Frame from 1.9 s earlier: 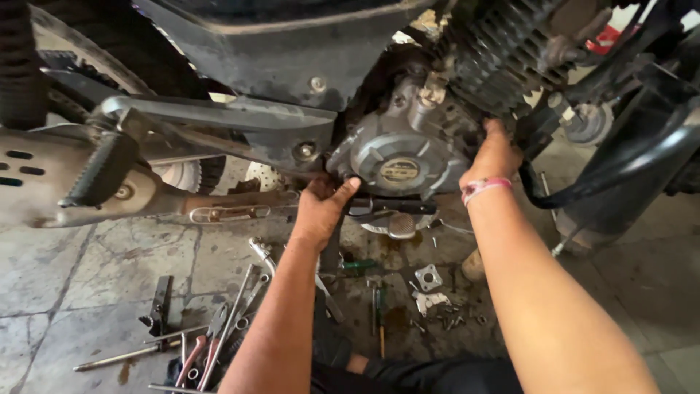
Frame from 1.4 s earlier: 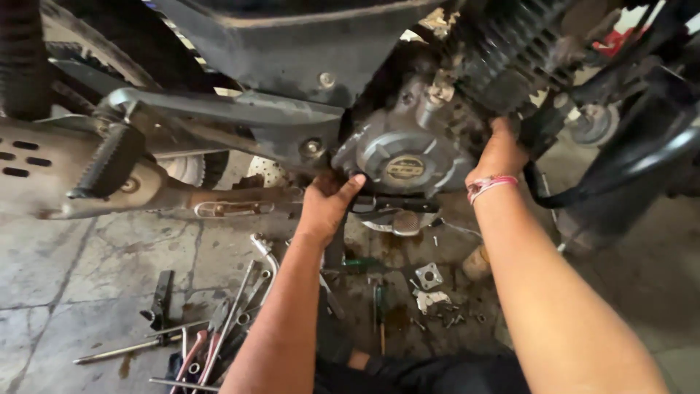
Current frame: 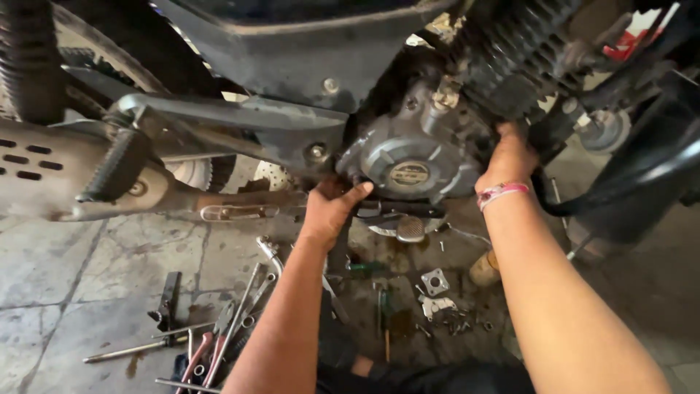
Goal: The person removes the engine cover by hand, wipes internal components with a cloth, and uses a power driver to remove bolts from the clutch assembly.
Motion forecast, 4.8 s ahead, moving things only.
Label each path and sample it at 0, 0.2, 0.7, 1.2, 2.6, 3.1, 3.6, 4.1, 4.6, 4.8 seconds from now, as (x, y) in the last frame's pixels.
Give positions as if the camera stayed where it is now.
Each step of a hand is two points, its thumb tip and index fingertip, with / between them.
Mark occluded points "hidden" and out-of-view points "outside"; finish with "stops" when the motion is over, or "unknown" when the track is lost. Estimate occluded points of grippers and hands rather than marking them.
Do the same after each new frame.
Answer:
gray metal engine cover: (416, 148) (414, 146) (413, 151) (416, 152) (425, 154) (425, 149) (422, 152) (424, 154) stops
left hand: (367, 186)/(356, 175) (365, 186)/(353, 177) (366, 191)/(355, 184) (368, 186)/(353, 184) (369, 191)/(349, 181) (364, 188)/(340, 175) (363, 193)/(345, 178) stops
right hand: (503, 123)/(513, 129) (504, 124)/(513, 126) (504, 124)/(500, 128) (510, 125)/(503, 123) (508, 167)/(475, 152) (479, 169)/(497, 183) (490, 180)/(486, 185) (496, 183)/(484, 178) stops

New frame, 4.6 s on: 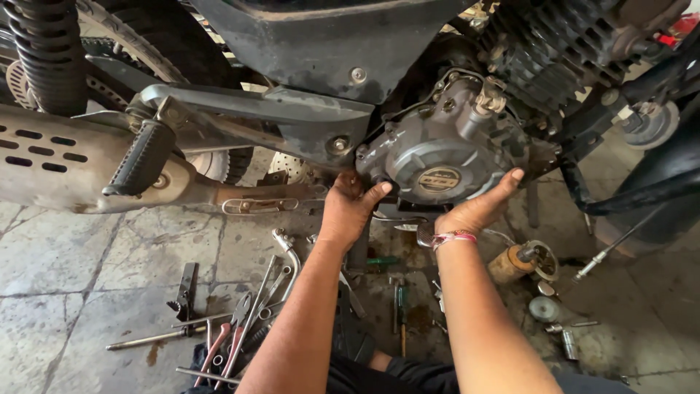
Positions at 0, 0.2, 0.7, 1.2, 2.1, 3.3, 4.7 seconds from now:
gray metal engine cover: (448, 148) (448, 147) (448, 153) (447, 155) (449, 168) (466, 202) (375, 346)
left hand: (389, 186)/(360, 173) (387, 187)/(362, 174) (376, 186)/(362, 173) (379, 192)/(356, 173) (375, 198)/(358, 184) (382, 226)/(357, 189) outside/(306, 385)
right hand: (524, 174)/(510, 166) (525, 175)/(506, 166) (526, 181)/(512, 170) (524, 181)/(511, 172) (538, 204)/(497, 186) (555, 219)/(523, 175) (544, 298)/(488, 258)

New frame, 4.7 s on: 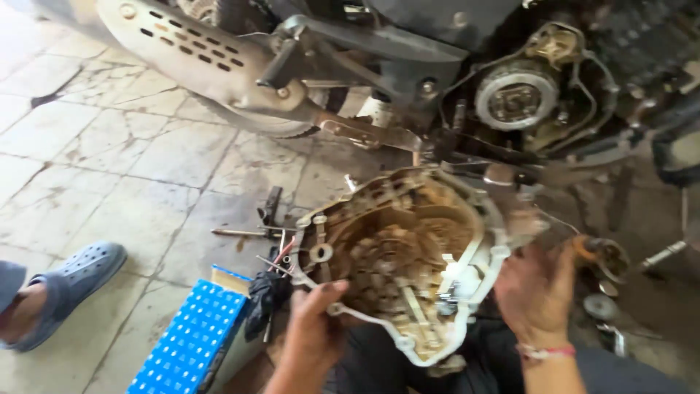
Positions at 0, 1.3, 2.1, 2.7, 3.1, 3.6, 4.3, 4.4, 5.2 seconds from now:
gray metal engine cover: (402, 263) (371, 247) (371, 246) (357, 253) (253, 252) (207, 219) (228, 212) (209, 214) (211, 226)
dark cloth rag: (266, 301) (266, 301) (266, 301) (266, 301) (266, 301) (266, 301) (266, 301) (266, 301) (442, 282)
left hand: (338, 291)/(338, 278) (333, 278)/(332, 265) (332, 279)/(334, 266) (310, 288)/(319, 283) (215, 294)/(237, 274) (190, 245)/(181, 240) (218, 240)/(204, 236) (218, 251)/(189, 245) (421, 312)/(432, 285)
right hand: (573, 247)/(527, 214) (424, 341)/(434, 310) (426, 342)/(433, 320) (430, 353)/(448, 313) (507, 324)/(524, 297) (504, 308)/(510, 288) (529, 270)/(503, 263) (542, 258)/(476, 255) (484, 272)/(461, 253)

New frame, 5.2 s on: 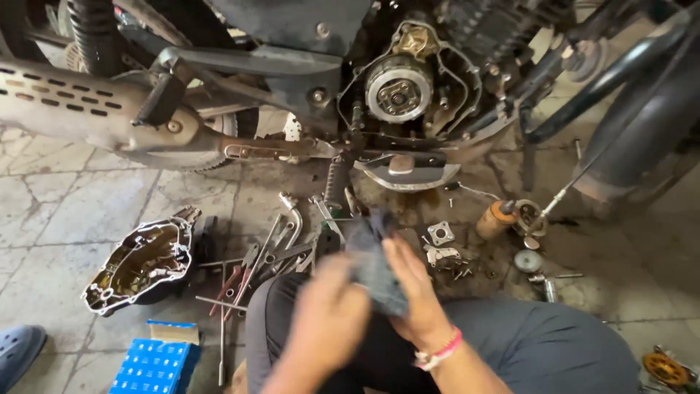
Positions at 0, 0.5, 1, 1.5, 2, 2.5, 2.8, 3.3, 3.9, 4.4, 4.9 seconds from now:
dark cloth rag: (374, 266) (409, 252) (410, 293) (394, 279) (411, 314) (433, 298) (389, 339) hidden hidden (221, 335) (221, 335)
left hand: (349, 297)/(356, 270) (406, 249)/(401, 244) (392, 268)/(433, 275) (384, 252)/(385, 248) (401, 272)/(414, 277) (427, 302)/(428, 280) (366, 264)/(365, 261) (217, 297)/(195, 295) (233, 296)/(201, 287) (327, 191)/(362, 186) (336, 119)/(388, 104)
right hand: (397, 247)/(380, 235) (451, 261)/(385, 255) (419, 284)/(417, 257) (436, 286)/(394, 275) (410, 279)/(409, 285) (447, 286)/(427, 276) (424, 304)/(401, 292) (437, 282)/(435, 261) (475, 258)/(471, 243) (470, 262)/(461, 257) (473, 264)/(464, 260)

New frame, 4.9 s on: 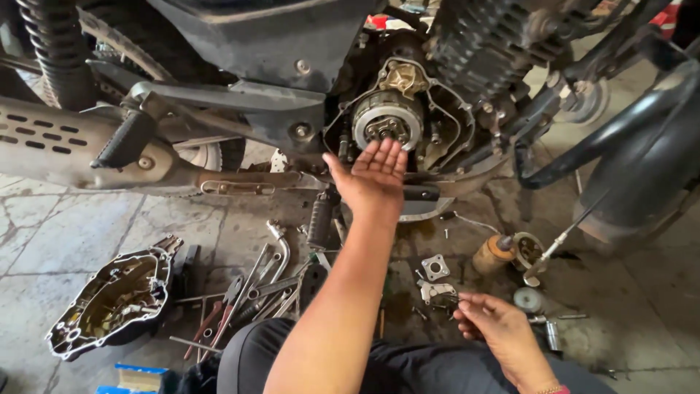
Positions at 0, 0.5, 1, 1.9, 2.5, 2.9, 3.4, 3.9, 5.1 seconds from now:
left hand: (325, 157)/(379, 141) (338, 240)/(398, 241) (349, 392)/(335, 361) (182, 320)/(146, 284) (138, 327)/(135, 302) (131, 325)/(130, 305) (273, 304)/(259, 292) (335, 298)/(326, 286) (470, 318)/(452, 288)
right hand: (470, 310)/(461, 303) (488, 311)/(481, 301) (440, 291)/(478, 252) (453, 302)/(469, 268) (456, 303)/(466, 265) (441, 308)/(457, 274) (426, 324)/(432, 297) (685, 385)/(690, 372) outside

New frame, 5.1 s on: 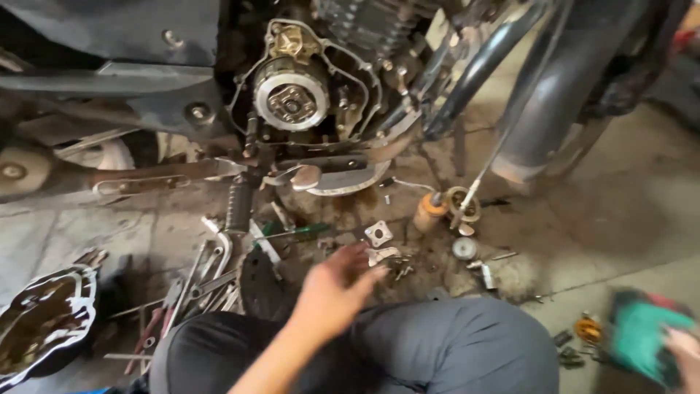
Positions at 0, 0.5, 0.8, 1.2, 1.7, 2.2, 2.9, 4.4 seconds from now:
green cordless impact driver: (647, 337) (391, 313) (392, 321) (397, 320) (404, 321) (410, 319) (401, 386) (445, 292)
left hand: (381, 274)/(368, 249) (347, 210)/(369, 219) (350, 227)/(368, 240) (357, 229)/(373, 241) (361, 231)/(377, 241) (363, 234)/(375, 242) (332, 285)/(351, 291) (443, 211)/(451, 220)
right hand: (657, 311)/(692, 308) (371, 279)/(367, 273) (391, 287)/(380, 290) (388, 294)/(379, 287) (414, 290)/(399, 260) (376, 320)/(386, 270) (388, 297)/(369, 289) (444, 276)/(418, 262)

